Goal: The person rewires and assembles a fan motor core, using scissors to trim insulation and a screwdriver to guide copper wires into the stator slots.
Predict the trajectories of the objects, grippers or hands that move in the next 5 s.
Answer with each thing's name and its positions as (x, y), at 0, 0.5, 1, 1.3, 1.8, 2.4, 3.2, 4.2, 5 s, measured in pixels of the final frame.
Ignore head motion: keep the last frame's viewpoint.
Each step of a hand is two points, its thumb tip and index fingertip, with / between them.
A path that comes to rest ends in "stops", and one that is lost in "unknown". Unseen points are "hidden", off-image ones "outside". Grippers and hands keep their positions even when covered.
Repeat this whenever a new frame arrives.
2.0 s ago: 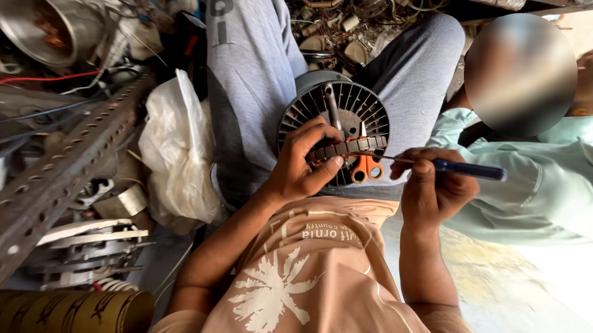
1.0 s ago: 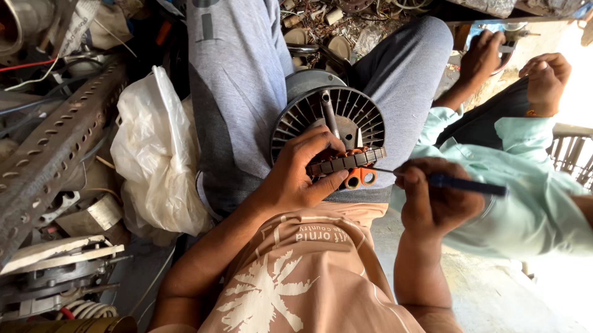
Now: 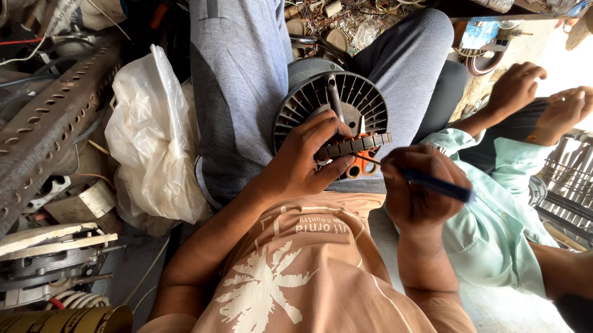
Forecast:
blue-handled screwdriver: (415, 176) (418, 173) (411, 154) (420, 173) (461, 177) (429, 170) (438, 165) (429, 178) (455, 170)
left hand: (355, 161)/(348, 138) (353, 163)/(349, 140) (353, 166)/(350, 139) (351, 164)/(351, 138) (363, 160)/(361, 133) (359, 164)/(363, 133) (358, 159)/(349, 139) (363, 158)/(348, 142) (365, 173)/(350, 133)
right hand: (389, 156)/(399, 160) (392, 154)/(398, 159) (372, 147)/(382, 148) (393, 155)/(401, 159) (445, 165)/(445, 169) (402, 153)/(408, 156) (417, 153)/(421, 153) (409, 163)/(415, 162) (436, 156)/(432, 160)

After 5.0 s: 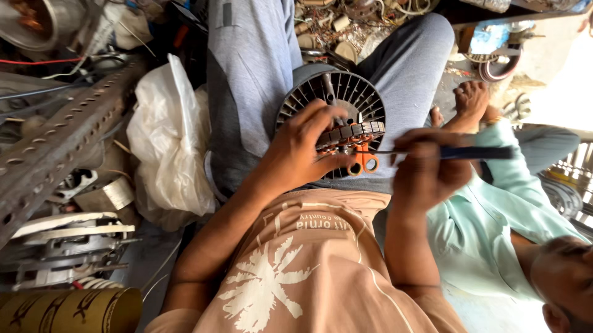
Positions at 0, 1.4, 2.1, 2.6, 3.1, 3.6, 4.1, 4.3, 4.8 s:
blue-handled screwdriver: (443, 153) (371, 122) stops
small white insulation strip: hidden (344, 192) (359, 144) (354, 146) (349, 145) (349, 147) hidden hidden hidden
left hand: (357, 157)/(342, 120) (346, 187)/(335, 185) (344, 142)/(334, 118) (339, 147)/(338, 133) (339, 145)/(336, 131) (342, 148)/(339, 133) (345, 148)/(341, 130) (341, 151)/(337, 131) (348, 160)/(341, 138)
right hand: (423, 140)/(421, 144) (336, 196)/(342, 187) (364, 145)/(365, 143) (362, 144)/(361, 140) (357, 145)/(355, 143) (360, 144)/(355, 143) (355, 146)/(349, 137) (352, 151)/(360, 137) (353, 145)/(376, 156)

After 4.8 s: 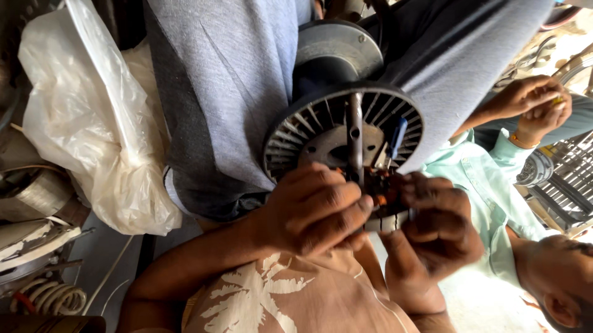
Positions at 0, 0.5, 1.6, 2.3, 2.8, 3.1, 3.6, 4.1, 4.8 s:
copper-wound motor stator with shaft: (375, 199) (371, 189) (382, 221) (426, 239) (412, 215) (407, 211) (405, 214) (405, 215) (398, 202)
left hand: (370, 237)/(366, 201) (372, 231)/(367, 197) (356, 270)/(352, 257) (394, 235)/(408, 203) (388, 221)/(389, 196) (383, 221)/(391, 194) (379, 216)/(392, 197) (382, 217)/(393, 193) (377, 220)/(381, 191)
right hand: (382, 222)/(408, 236) (375, 231)/(395, 235) (350, 201)/(355, 199) (386, 230)/(400, 237) (419, 220)/(418, 221) (407, 216)/(414, 220) (412, 220)/(408, 219) (411, 227)/(408, 224) (404, 216)/(400, 215)

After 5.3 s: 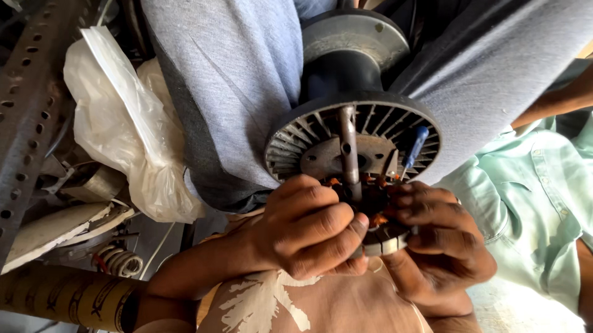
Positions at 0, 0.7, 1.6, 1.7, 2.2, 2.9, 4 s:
blue-handled screwdriver: (413, 155) (413, 155) (448, 165) (467, 218) (360, 233) (365, 222) (450, 194)
left hand: (374, 251)/(364, 221) (370, 259)/(375, 225) (300, 233)/(291, 225) (302, 227)/(290, 220) (308, 211)/(297, 203) (301, 214)/(302, 206) (310, 217)/(306, 213)
right hand: (389, 250)/(414, 241) (367, 264)/(391, 252) (433, 196)/(472, 180) (449, 241)/(493, 226) (342, 245)/(351, 256) (345, 241)/(352, 250) (431, 231)/(474, 217)

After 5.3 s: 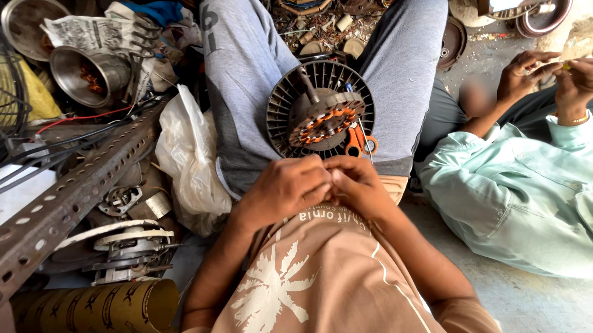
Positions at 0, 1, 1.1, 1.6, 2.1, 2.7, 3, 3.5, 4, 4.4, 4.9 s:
small white insulation strip: hidden (327, 167) (326, 163) (335, 110) (320, 112) hidden hidden hidden hidden hidden hidden
left hand: (328, 189)/(321, 178) (322, 161)/(320, 161) (323, 156)/(321, 155) (325, 113)/(311, 85) (305, 114)/(305, 100) (307, 120)/(304, 105) (305, 118)/(302, 105) (307, 119)/(300, 105) (306, 117)/(301, 99) (301, 121)/(301, 101) (311, 127)/(309, 113)
right hand: (334, 174)/(324, 169) (322, 172)/(354, 161) (326, 165)/(353, 159) (343, 108)/(346, 105) (335, 112)/(326, 105) (323, 111)/(318, 105) (327, 112)/(320, 111) (320, 111)/(311, 106) (324, 118)/(309, 106) (329, 121)/(315, 109) (314, 112)/(340, 111)

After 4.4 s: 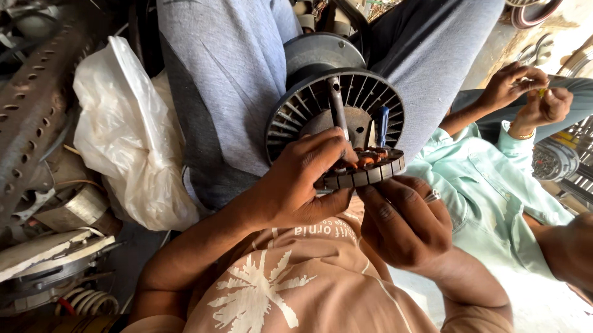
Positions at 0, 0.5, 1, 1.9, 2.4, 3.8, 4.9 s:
copper-wound motor stator with shaft: (363, 169) (362, 167) (364, 165) (359, 210) (359, 205) (375, 203) (388, 190)
white plastic bag: (130, 139) (130, 139) (130, 139) (130, 139) (154, 163) (145, 169) (191, 277)
left hand: (347, 191)/(351, 163) (361, 206)/(353, 171) (357, 202)/(353, 164) (355, 214)/(348, 188) (349, 204)/(349, 168) (337, 191)/(339, 171) (386, 249)/(381, 242)
right hand: (377, 192)/(369, 180) (368, 186)/(399, 189) (366, 187)/(392, 192) (393, 238)/(406, 232) (196, 230)/(178, 226) (154, 210)/(154, 205) (382, 236)/(399, 231)

